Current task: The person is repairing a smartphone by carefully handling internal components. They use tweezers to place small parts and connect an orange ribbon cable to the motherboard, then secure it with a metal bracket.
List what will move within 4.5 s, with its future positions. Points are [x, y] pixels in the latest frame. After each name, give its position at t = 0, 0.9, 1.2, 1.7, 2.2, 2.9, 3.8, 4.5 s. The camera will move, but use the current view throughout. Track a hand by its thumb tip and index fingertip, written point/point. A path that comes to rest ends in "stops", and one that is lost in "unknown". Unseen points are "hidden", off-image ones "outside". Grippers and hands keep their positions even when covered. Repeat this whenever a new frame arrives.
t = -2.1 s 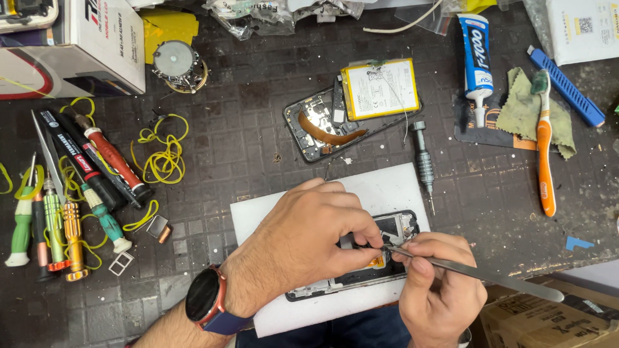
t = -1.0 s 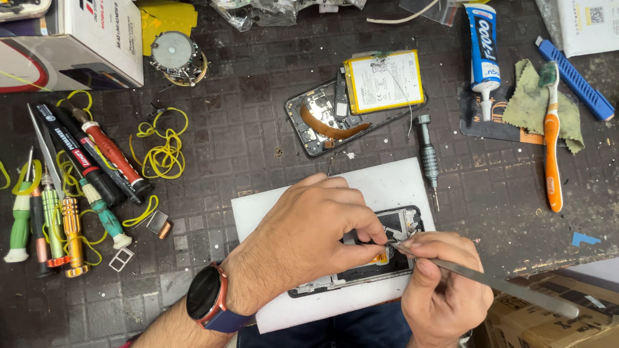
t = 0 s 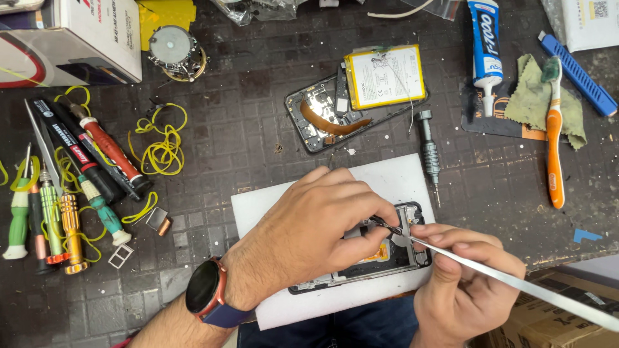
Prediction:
metal tweezers: [508, 279] [504, 289] [485, 297] [432, 307] [473, 295] [437, 310] [460, 309] [456, 313]
small black circuit board: [377, 223] [388, 231] [388, 231] [391, 231] [394, 234] [399, 245] stops
left hand: [382, 237]/[383, 227] [386, 240]/[395, 229] [386, 241]/[394, 228] [391, 242]/[403, 225] [387, 246]/[395, 227] [394, 257]/[401, 239] [395, 257]/[403, 236] [394, 259]/[402, 241]
right hand: [444, 251]/[464, 246] [432, 253]/[451, 245] [425, 252]/[447, 248] [402, 259]/[423, 267] [449, 269]/[479, 273] [412, 241]/[425, 233] [409, 249]/[443, 237] [400, 254]/[426, 242]

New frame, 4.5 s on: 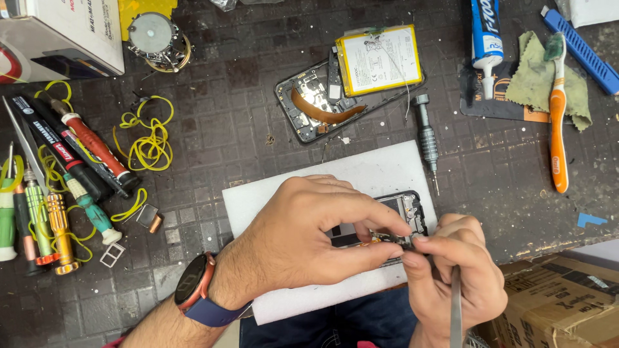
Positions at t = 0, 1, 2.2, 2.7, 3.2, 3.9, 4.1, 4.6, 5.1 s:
metal tweezers: [456, 307] [464, 273] [447, 256] [435, 246] [435, 247] [515, 262] [449, 275] [463, 282] [476, 321]
small black circuit board: [397, 241] [419, 213] [415, 215] [412, 216] [411, 216] [415, 220] [416, 220] [413, 217] [414, 224]
left hand: [391, 255]/[399, 236] [383, 237]/[397, 210] [377, 238]/[398, 210] [389, 251]/[406, 204] [388, 255]/[405, 206] [392, 262]/[413, 218] [401, 276]/[411, 219] [395, 285]/[408, 216] [383, 282]/[409, 182]
right hand: [397, 248]/[424, 235] [432, 228]/[444, 226] [427, 223]/[436, 231] [425, 221]/[435, 227] [419, 221]/[433, 223] [464, 229]/[461, 219] [439, 245]/[433, 224] [444, 246]/[452, 237] [459, 259]/[478, 247]

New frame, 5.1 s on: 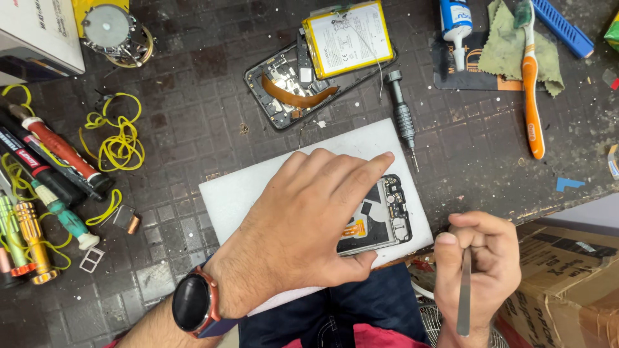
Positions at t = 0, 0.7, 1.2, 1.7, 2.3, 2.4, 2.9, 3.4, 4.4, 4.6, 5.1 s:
metal tweezers: [465, 290] [458, 289] [454, 289] [454, 289] [396, 287] [394, 287] [380, 282] [415, 297] [550, 307] [565, 295] [531, 304]
phone display frame with orange label: [343, 222] [350, 260] [359, 260] [320, 204] [315, 203] [314, 204] [309, 207] [322, 218] [434, 298] [415, 268] [413, 229]
small black circuit board: [395, 198] [409, 259] [418, 268] [388, 196] [384, 190] [382, 191] [375, 188] [392, 190] [446, 234] [474, 213] [484, 257]
left hand: [369, 259]/[386, 157] [332, 319]/[383, 287] [349, 324]/[389, 307] [343, 244]/[382, 192] [346, 240]/[371, 188] [345, 239]/[370, 189] [345, 237]/[359, 188] [359, 259]/[373, 179] [368, 257]/[405, 223] [342, 196]/[384, 181] [401, 280]/[429, 252]
right hand: [445, 231]/[463, 218] [448, 229]/[461, 219] [442, 231]/[456, 221] [443, 229]/[455, 220] [389, 240]/[385, 208] [389, 241]/[382, 208] [398, 240]/[376, 204] [397, 240]/[428, 214] [471, 287]/[477, 243] [497, 242]/[509, 223] [459, 267]/[467, 268]

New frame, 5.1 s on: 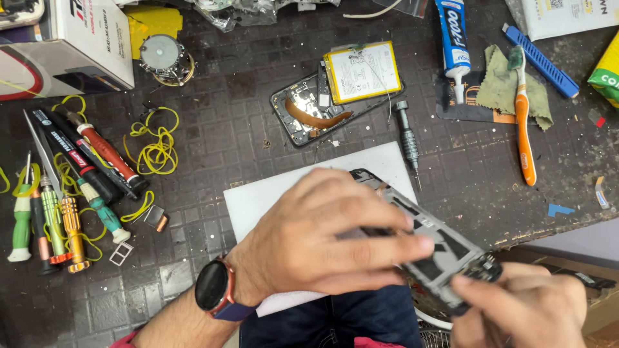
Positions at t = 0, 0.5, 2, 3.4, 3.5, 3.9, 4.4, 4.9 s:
metal tweezers: [524, 313] [491, 319] [466, 331] [366, 331] [361, 331] [348, 312] [540, 98] [388, 121]
phone display frame with orange label: [418, 240] [390, 239] [383, 263] [390, 244] [389, 235] [374, 226] stops
small black circuit board: [483, 272] [428, 294] [417, 326] [330, 267] [329, 257] [316, 254] stops
left hand: [406, 278]/[431, 249] [384, 285]/[406, 287] [384, 316]/[385, 315] [327, 169]/[327, 148] [330, 169]/[329, 155] [325, 170]/[326, 154] [317, 146]/[314, 135] [317, 146]/[313, 128]
right hand: [460, 282]/[466, 281] [417, 290]/[448, 270] [409, 321]/[412, 295] [345, 312]/[341, 276] [341, 311]/[333, 266] [313, 291]/[318, 258] [497, 20]/[484, 44] [372, 112]/[378, 83]

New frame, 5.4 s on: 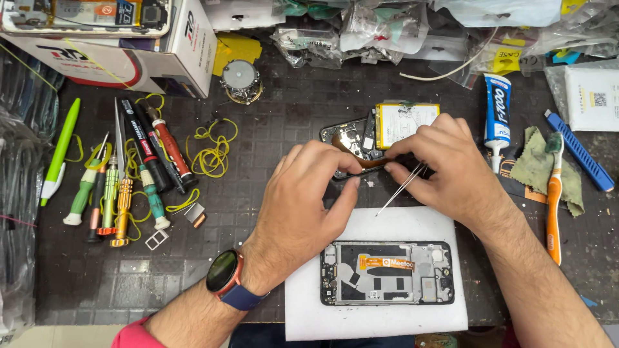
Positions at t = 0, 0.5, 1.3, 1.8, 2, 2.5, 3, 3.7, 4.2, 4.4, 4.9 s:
metal tweezers: [400, 189] [430, 194] [445, 107] [510, 184] [521, 198] [522, 200] [524, 259] [430, 281] [406, 285] [406, 267] [512, 323]
orange ribbon cable: [362, 162] [370, 153] [377, 162] [413, 181] [412, 188] [408, 205] [423, 259] [407, 287] [392, 286] [386, 273] [455, 317]
left hand: [352, 185]/[351, 170] [349, 169]/[316, 123] [354, 183]/[349, 164] [377, 218]/[379, 205] [380, 224]/[384, 210] [385, 237]/[391, 227] [394, 271]/[413, 254] [373, 272]/[384, 249] [325, 293]/[320, 274] [330, 298]/[320, 285] [319, 282]/[309, 270]
right hand: [392, 172]/[396, 156] [413, 147]/[418, 138] [470, 118]/[464, 110] [438, 215]/[432, 155] [431, 201]/[433, 181] [438, 210]/[446, 200] [458, 261]/[449, 258] [390, 283]/[392, 263] [376, 281]/[375, 270] [376, 259]/[379, 251] [513, 321]/[512, 317]

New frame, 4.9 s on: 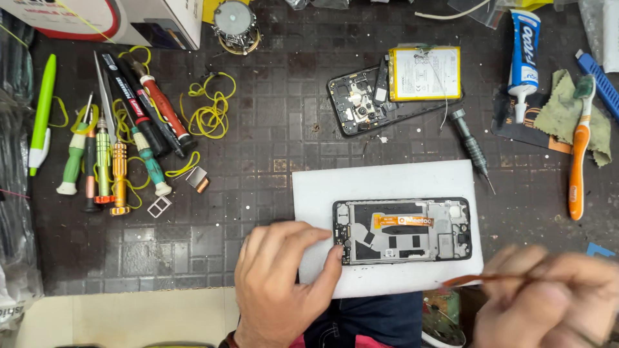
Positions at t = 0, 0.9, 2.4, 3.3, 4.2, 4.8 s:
metal tweezers: [542, 280] [410, 298] [406, 291] [411, 292] [406, 287] [402, 288]
orange ribbon cable: [484, 278] [390, 256] [386, 250] [385, 252] [386, 245] [383, 246]
left hand: [333, 246]/[322, 234] [348, 254]/[334, 243] [348, 260]/[354, 233] [347, 255]/[337, 223] [348, 256]/[350, 230] [347, 257]/[346, 226]
right hand: [545, 280]/[540, 275] [411, 262]/[423, 288] [405, 257]/[418, 281] [407, 257]/[419, 282] [405, 254]/[418, 279] [402, 254]/[416, 279]

